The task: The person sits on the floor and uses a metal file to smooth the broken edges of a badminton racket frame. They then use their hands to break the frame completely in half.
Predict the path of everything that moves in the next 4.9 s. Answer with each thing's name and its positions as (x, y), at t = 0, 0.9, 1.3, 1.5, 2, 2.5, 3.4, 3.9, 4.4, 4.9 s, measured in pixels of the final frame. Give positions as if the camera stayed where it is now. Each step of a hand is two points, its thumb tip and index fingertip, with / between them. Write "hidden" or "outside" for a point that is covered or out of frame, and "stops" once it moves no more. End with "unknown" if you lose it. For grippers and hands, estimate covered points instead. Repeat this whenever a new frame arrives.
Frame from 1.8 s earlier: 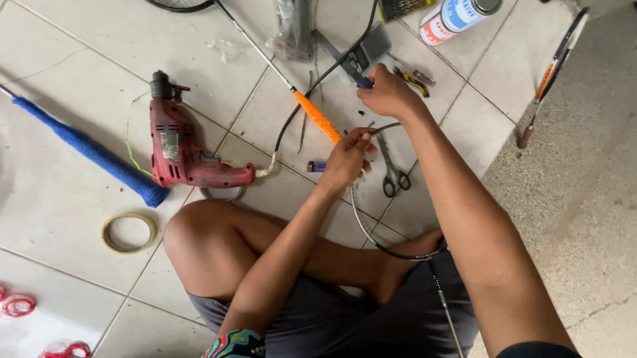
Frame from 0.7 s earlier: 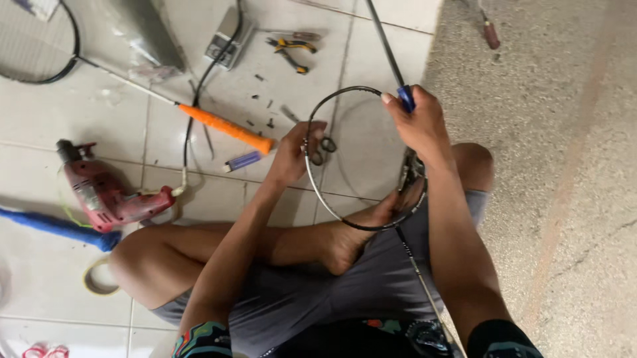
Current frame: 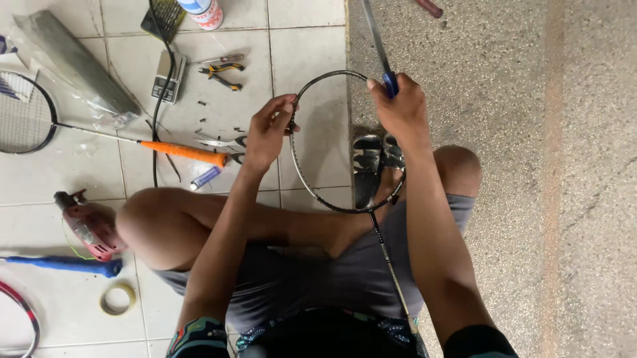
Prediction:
black and white unstrung racket: (370, 210) (381, 233) (380, 213) (384, 213) (381, 194) stops
metal file with blue handle: (379, 48) (416, 81) (403, 76) (406, 89) (413, 85) (374, 114) (372, 95) (365, 116) (365, 111) (364, 109)
left hand: (289, 110)/(294, 103) (330, 130)/(334, 116) (334, 119)/(338, 108) (340, 126)/(344, 116) (345, 116)/(351, 105) (345, 121)/(353, 107) stops
right hand: (372, 90)/(386, 102) (407, 125)/(413, 138) (403, 114)/(411, 125) (402, 123)/(407, 133) (411, 112)/(415, 120) (379, 144)/(378, 125) (376, 127)/(376, 107) (373, 145)/(369, 127) (372, 135)/(369, 120) (373, 139)/(369, 119)

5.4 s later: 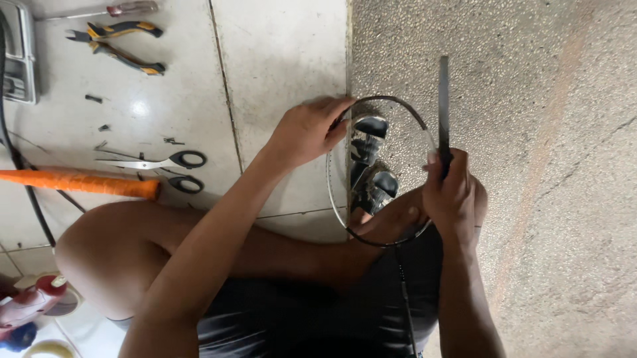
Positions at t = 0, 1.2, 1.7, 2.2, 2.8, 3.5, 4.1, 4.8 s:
black and white unstrung racket: (395, 245) (492, 68) (457, 43) (439, 43) (424, 55) (400, 58) (383, 66) (371, 65)
metal file with blue handle: (444, 119) (429, 238) (371, 132) (360, 119) (360, 114) (358, 124) (360, 112) (356, 119)
left hand: (347, 126)/(356, 104) (352, 103)/(311, 116) (337, 58)/(306, 83) (329, 50)/(301, 82) (332, 50)/(301, 81) (325, 30)/(304, 69) (307, 13)/(293, 59) outside/(273, 40)
right hand: (434, 163)/(442, 161) (430, 303)/(433, 292) (367, 180)/(373, 152) (362, 171)/(363, 139) (359, 165)/(362, 133) (357, 173)/(359, 143) (359, 161)/(361, 132) (359, 168)/(359, 141)

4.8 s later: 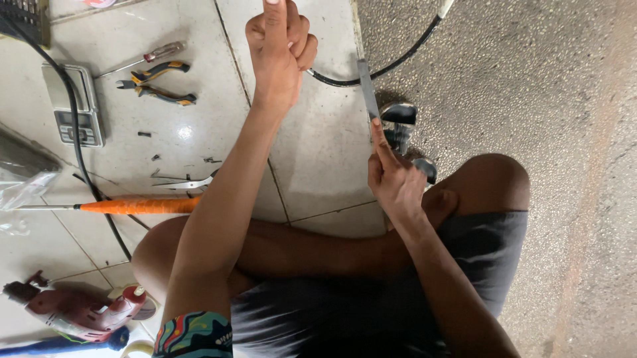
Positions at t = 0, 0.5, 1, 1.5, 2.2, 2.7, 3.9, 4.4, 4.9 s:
black and white unstrung racket: (373, 55) (378, 54) (381, 48) (360, 53) outside (482, 233) outside (372, 348) (415, 330)
metal file with blue handle: (372, 109) (375, 101) (377, 106) (408, 100) (318, 156) (284, 168) stops
left hand: (276, 0)/(277, 51) (294, 24)/(287, 70) (296, 24)/(291, 68) outside/(274, 52) (367, 78)/(325, 114) (406, 252)/(361, 236) outside outside (323, 222)/(338, 194)
right hand: (383, 158)/(378, 130) (382, 148)/(382, 120) (384, 151)/(384, 125) (405, 151)/(418, 126) (325, 182)/(327, 167) (419, 220)/(414, 203) (386, 297)/(360, 271) (376, 217)/(363, 211) (444, 332)/(444, 229)

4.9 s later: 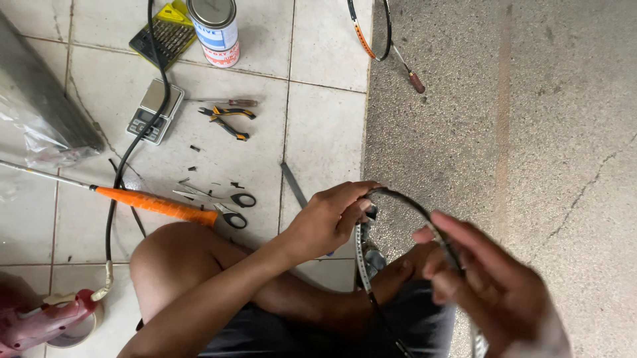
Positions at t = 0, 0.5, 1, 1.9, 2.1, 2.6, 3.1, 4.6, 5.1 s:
black and white unstrung racket: (418, 288) (376, 284) (392, 290) (422, 296) (418, 291) (359, 201) (229, 101) (174, 81) (165, 90)
left hand: (365, 210)/(380, 193) (362, 233)/(392, 221) (376, 247)/(399, 243) (359, 234)/(379, 208) (357, 223)/(375, 201) (228, 101)/(246, 85) (3, 164)/(31, 104) (75, 92)/(163, 124) (16, 163)/(72, 149)
right hand: (439, 281)/(436, 226) (388, 321)/(388, 314) (396, 350)/(399, 337) (479, 274)/(487, 223) (472, 256)/(480, 210) (387, 282)/(391, 265) (320, 163)/(319, 153) (248, 198)/(242, 179) (305, 205)/(303, 183)

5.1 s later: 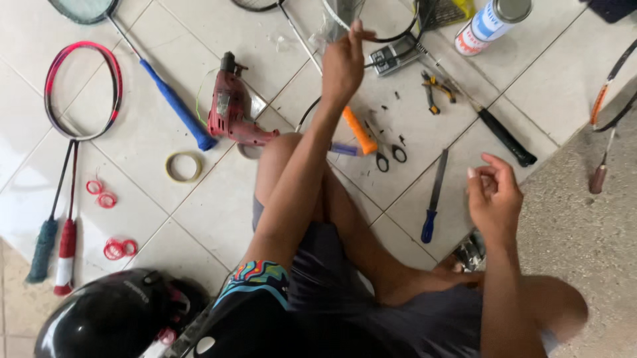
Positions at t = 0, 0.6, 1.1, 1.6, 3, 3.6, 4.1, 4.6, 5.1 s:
black and white unstrung racket: (416, 42) (431, 30) stops
red electric drill with cord: (232, 111) (232, 111) (239, 95) (273, 67) (279, 72) (283, 75) (346, 118) (350, 123) (350, 121)
purple lighter: (344, 149) (338, 138) (363, 108) (404, 105) hidden hidden (415, 84) stops
black-handled scissors: (383, 147) (383, 147) (383, 147) (383, 147) (383, 147) (383, 147) (383, 147) (403, 116) (416, 96)
strung racket with orange grip: (307, 48) (307, 48) (307, 48) (307, 48) outside outside stops
drill chuck key on green string: (241, 70) (241, 70) (241, 70) (232, 44) (232, 49) (247, 52) (268, 60) stops
left hand: (360, 25)/(374, 38) (218, 49)/(185, 47) (254, 101)/(225, 85) (290, 73)/(255, 45) (298, 80)/(266, 51) (302, 85)/(272, 55) (359, 136)/(336, 93) (362, 139)/(342, 97) (363, 139)/(342, 98)
right hand: (472, 178)/(483, 162) (350, 154)/(349, 139) (360, 122)/(370, 115) (403, 117)/(411, 109) (342, 67)/(351, 62) (396, 90)/(403, 102) (444, 127)/(460, 115) (406, 136)/(409, 128) (368, 159)/(362, 158)

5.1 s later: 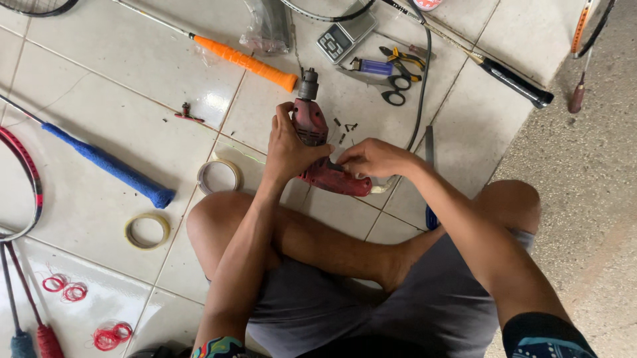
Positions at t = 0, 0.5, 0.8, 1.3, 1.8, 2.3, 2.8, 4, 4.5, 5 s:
red electric drill with cord: (315, 141) (310, 141) (313, 141) (319, 144) (341, 150) (335, 135) (345, 145) (337, 151) stops
yellow and black drill bit case: outside outside outside outside outside outside outside outside (345, 25) (384, 120)
left hand: (335, 156)/(296, 113) (329, 154)/(292, 114) (334, 156)/(296, 114) (340, 156)/(301, 114) (351, 162)/(325, 121) (354, 146)/(314, 117) (360, 139)/(323, 121) (360, 1)/outside (351, 62)/(336, 43) (388, 153)/(377, 112)
right hand: (347, 172)/(339, 170) (358, 130)/(353, 135) (374, 91)/(365, 89) (382, 88)/(369, 93) (422, 122)/(438, 124) (466, 94)/(471, 98) (465, 85)/(473, 87) (469, 62)/(466, 62) (435, 78)/(434, 71) (431, 134)/(436, 107)

